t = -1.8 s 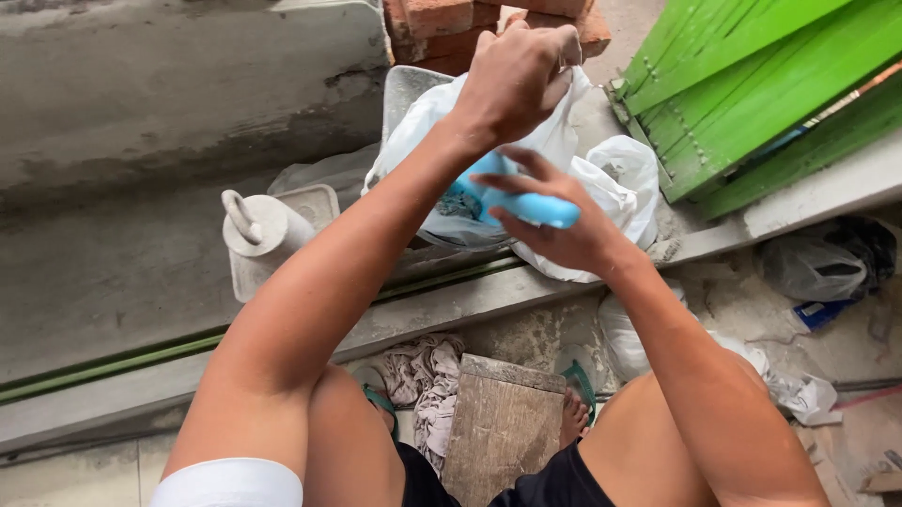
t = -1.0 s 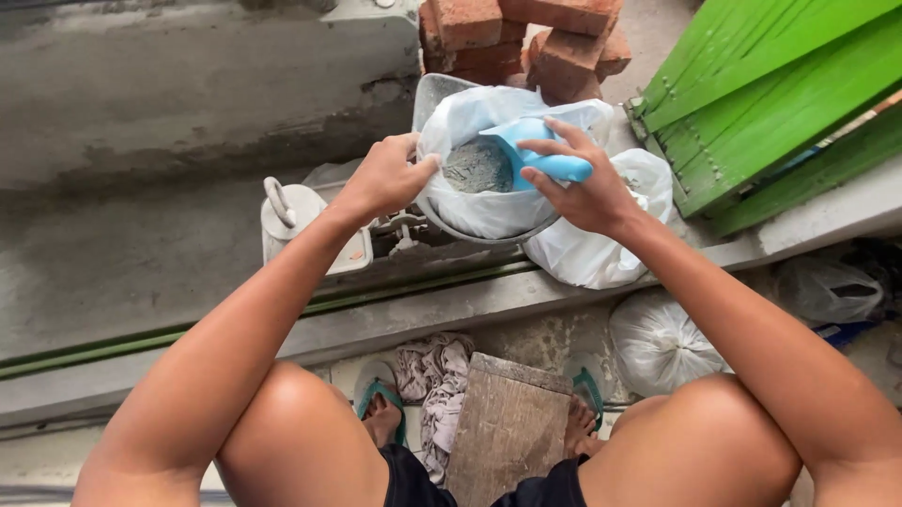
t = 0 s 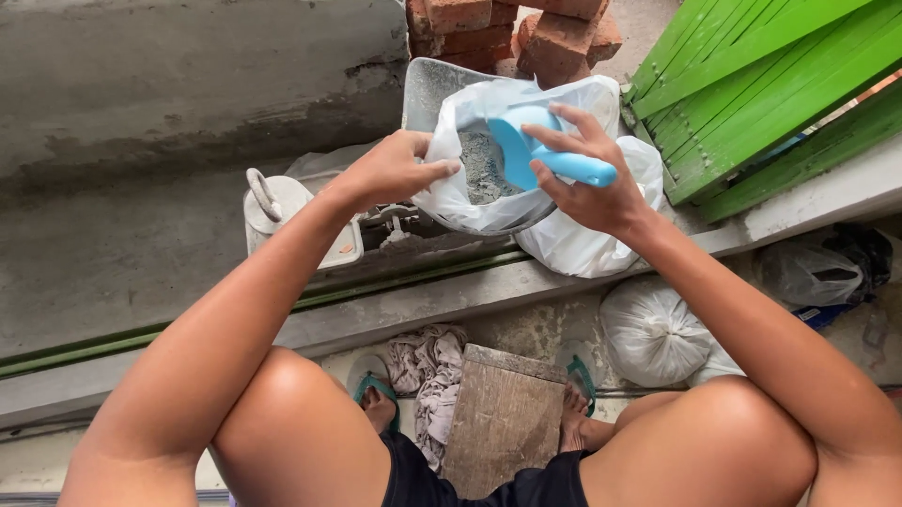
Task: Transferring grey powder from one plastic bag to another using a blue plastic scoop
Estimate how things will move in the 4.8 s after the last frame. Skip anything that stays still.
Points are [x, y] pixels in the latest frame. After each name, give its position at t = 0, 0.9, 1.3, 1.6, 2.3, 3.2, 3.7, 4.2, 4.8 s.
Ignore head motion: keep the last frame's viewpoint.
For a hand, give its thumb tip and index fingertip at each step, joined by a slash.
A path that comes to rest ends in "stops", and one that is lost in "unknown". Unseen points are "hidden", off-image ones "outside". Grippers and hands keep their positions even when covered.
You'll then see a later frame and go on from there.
blue plastic scoop: [536, 148] [522, 153] [540, 148] [560, 134] [578, 131] [787, 123] [779, 205] [667, 204] [641, 193]
large white plastic bag of grey powder: [490, 166] [486, 169] [488, 165] [491, 166] [489, 169] [495, 141] stops
small white plastic bag of grey powder: [592, 228] [592, 228] [592, 228] [592, 228] [592, 228] [592, 228] [634, 202] [637, 198] [622, 205]
left hand: [458, 163]/[448, 168] [459, 136]/[470, 118] [439, 132]/[446, 121] [427, 125]/[433, 122] [430, 102]/[434, 106] [639, 140]/[655, 117] [617, 197]/[611, 184] [608, 184]/[624, 169] [581, 191]/[596, 176]
right hand: [535, 163]/[525, 122] [532, 145]/[527, 119] [560, 132]/[550, 114] [596, 119]/[580, 103] [636, 114]/[608, 98] [871, 146]/[823, 127] [842, 219]/[819, 206] [681, 203]/[688, 183] [631, 218]/[621, 189]

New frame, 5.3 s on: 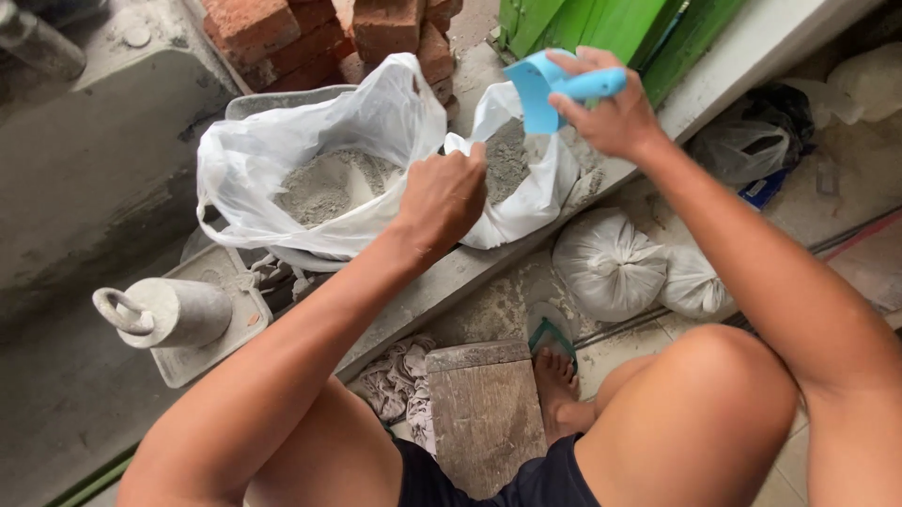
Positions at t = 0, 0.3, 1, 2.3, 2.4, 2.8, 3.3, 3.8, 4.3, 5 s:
blue plastic scoop: [550, 87] [585, 77] [640, 59] [642, 11] [642, 8] [505, 36] [338, 144] [347, 142] [344, 170] [338, 167]
small white plastic bag of grey powder: [516, 169] [500, 167] [489, 172] [516, 153] [522, 141] stops
left hand: [463, 172]/[471, 176] [553, 200]/[543, 193] [559, 155]/[512, 126] [581, 152]/[579, 107] [557, 180]/[568, 146] [260, 140]/[191, 103] [253, 179]/[244, 207] [267, 198]/[278, 208] [269, 191]/[278, 203] [267, 173]/[260, 199]
right hand: [555, 98]/[559, 51] [589, 69]/[609, 21] [678, 67]/[687, 36] [715, 29]/[720, 2] [720, 28]/outside [625, 59]/outside [366, 187]/[322, 167] [352, 163]/[327, 133] [357, 171]/[349, 148] [360, 186]/[350, 151]

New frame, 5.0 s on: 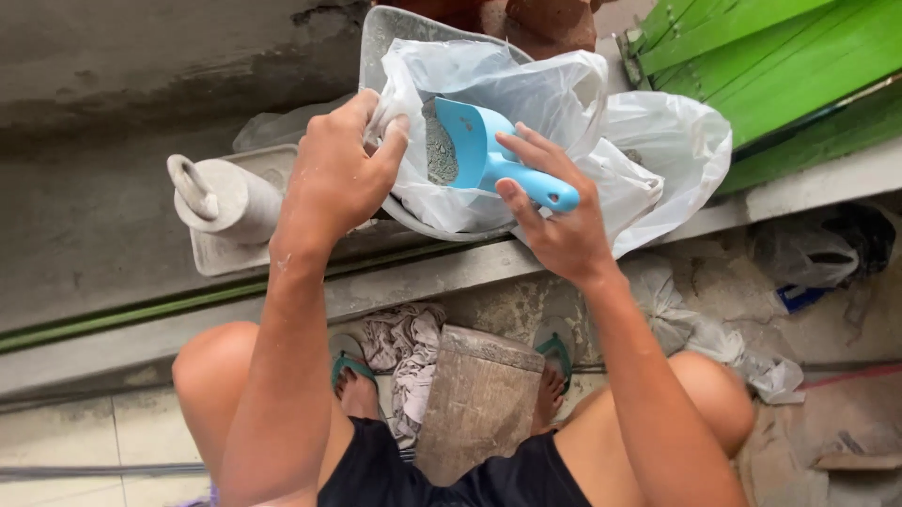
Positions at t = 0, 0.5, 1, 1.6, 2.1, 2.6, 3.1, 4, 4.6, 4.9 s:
blue plastic scoop: [486, 149] [501, 149] [491, 145] [501, 149] [492, 152] [485, 154] [501, 150] [678, 108] [851, 167] [835, 190]
large white plastic bag of grey powder: [479, 138] [465, 161] [461, 155] [457, 150] [454, 144] [480, 144] [461, 150] [508, 136] stops
left hand: [405, 122]/[382, 144] [391, 157]/[353, 154] unknown
right hand: [504, 181]/[502, 137] [523, 144]/[513, 139] [517, 142]/[510, 138] [496, 156]/[504, 108] [490, 158]/[499, 113] [479, 161]/[493, 114] [517, 151]/[526, 111] [798, 121]/[753, 72] outside [901, 204]/[894, 168]

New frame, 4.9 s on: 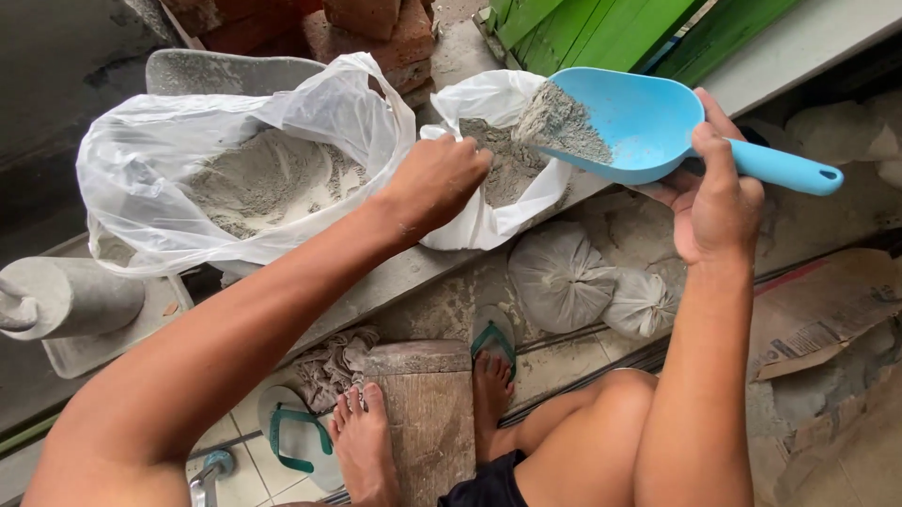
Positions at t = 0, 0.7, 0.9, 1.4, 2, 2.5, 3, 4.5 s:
blue plastic scoop: [651, 130] [531, 127] [525, 119] [521, 22] [289, 183] [262, 177] [280, 167] [641, 105]
large white plastic bag of grey powder: [254, 172] [254, 172] [254, 172] [254, 172] [213, 190] [210, 167] [217, 166] [242, 165]
small white plastic bag of grey powder: [496, 162] [501, 137] [490, 152] stops
left hand: [463, 163]/[467, 173] [432, 130]/[429, 142] [437, 172]/[445, 174] [315, 124]/[293, 90] [150, 160]/[140, 205] [134, 129]/[145, 179] [158, 125]/[153, 171] [454, 172]/[474, 124]
right hand: [701, 132]/[697, 95] [523, 150]/[512, 110] [521, 136]/[522, 87] [563, 62]/outside [290, 197]/[274, 144] [247, 203]/[238, 153] [286, 166]/[293, 124] [710, 133]/[708, 99]

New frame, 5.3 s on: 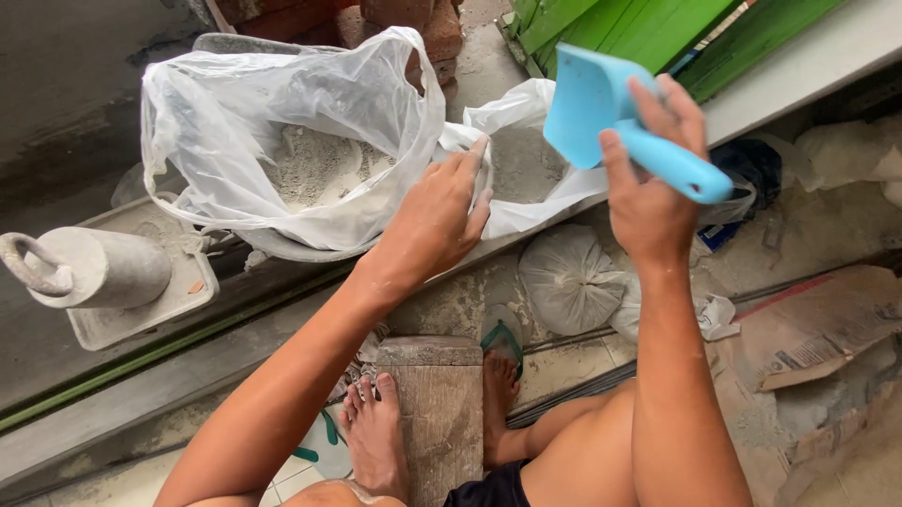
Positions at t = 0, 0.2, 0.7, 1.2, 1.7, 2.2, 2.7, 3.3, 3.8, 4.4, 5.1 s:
blue plastic scoop: [613, 113] [600, 68] [333, 152] [366, 148] [383, 159] [350, 177] [353, 160] [387, 133] [409, 133] [509, 84] [660, 146]
large white plastic bag of grey powder: [296, 148] [296, 148] [296, 162] [303, 174] [326, 188] [337, 169] [322, 164] [305, 164] [289, 163] [325, 162] [325, 162]
small white plastic bag of grey powder: [521, 166] [511, 149] [511, 149] [511, 149] [511, 149] [511, 149] [511, 149] [511, 149] [511, 149] [511, 149] [540, 177]
left hand: [489, 189]/[485, 139] [432, 174]/[427, 156] [317, 269]/[330, 272] [327, 259]/[330, 261] [270, 210]/[241, 250] [287, 159]/[275, 207] [244, 150]/[250, 177] [206, 148]/[216, 172] [194, 135]/[177, 149] [298, 60]/outside [517, 200]/[512, 166]
right hand: [611, 131]/[638, 85] [637, 105]/[686, 48] [346, 190]/[310, 162] [363, 184]/[341, 158] [368, 176]/[366, 144] [334, 187]/[340, 162] [357, 152]/[366, 136] [415, 116]/[413, 104] [468, 111]/[444, 94] [616, 93]/[582, 70] [724, 143]/[710, 140]

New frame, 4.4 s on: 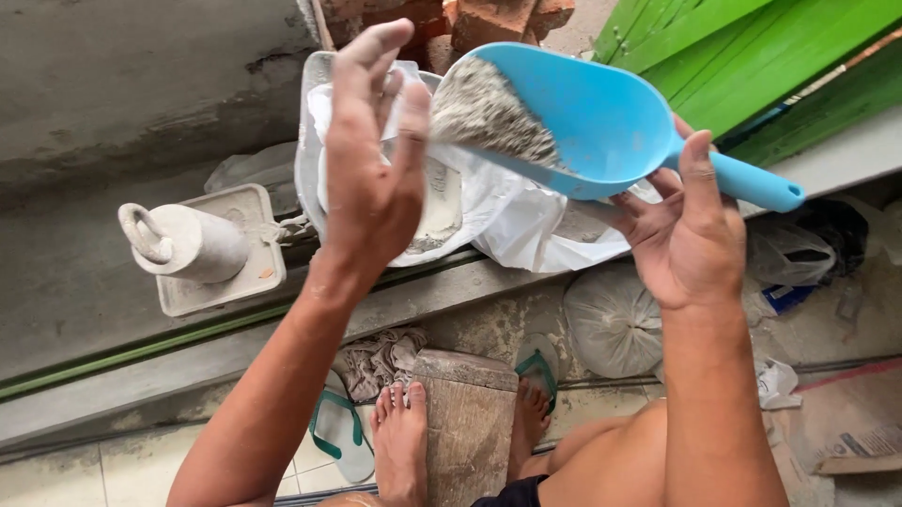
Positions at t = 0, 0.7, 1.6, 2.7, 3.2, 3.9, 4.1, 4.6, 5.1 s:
blue plastic scoop: [592, 124] [735, 197] [587, 190] [701, 77] [459, 162] [410, 189] [408, 189] [431, 166] [496, 149]
large white plastic bag of grey powder: [430, 190] [430, 190] [430, 190] [430, 190] [398, 165] [409, 159] [415, 163] [391, 178] [383, 180]
small white plastic bag of grey powder: [550, 223] [604, 213] [604, 188] [589, 184] stops
left hand: [420, 90]/[406, 31] [579, 234]/[578, 200] [533, 205]/[539, 176] [390, 134]/[375, 111] [355, 143]/[329, 176] [343, 129]/[323, 161] [345, 135]/[344, 145] [326, 140]/[317, 132] [335, 129]/[302, 109]
right hand: [705, 144]/[666, 116] [809, 203]/[792, 198] [590, 197]/[591, 163] [767, 120]/[793, 79] [455, 193]/[444, 160] [411, 203]/[403, 178] [406, 201]/[403, 178] [457, 159]/[456, 143] [555, 147]/[540, 128]

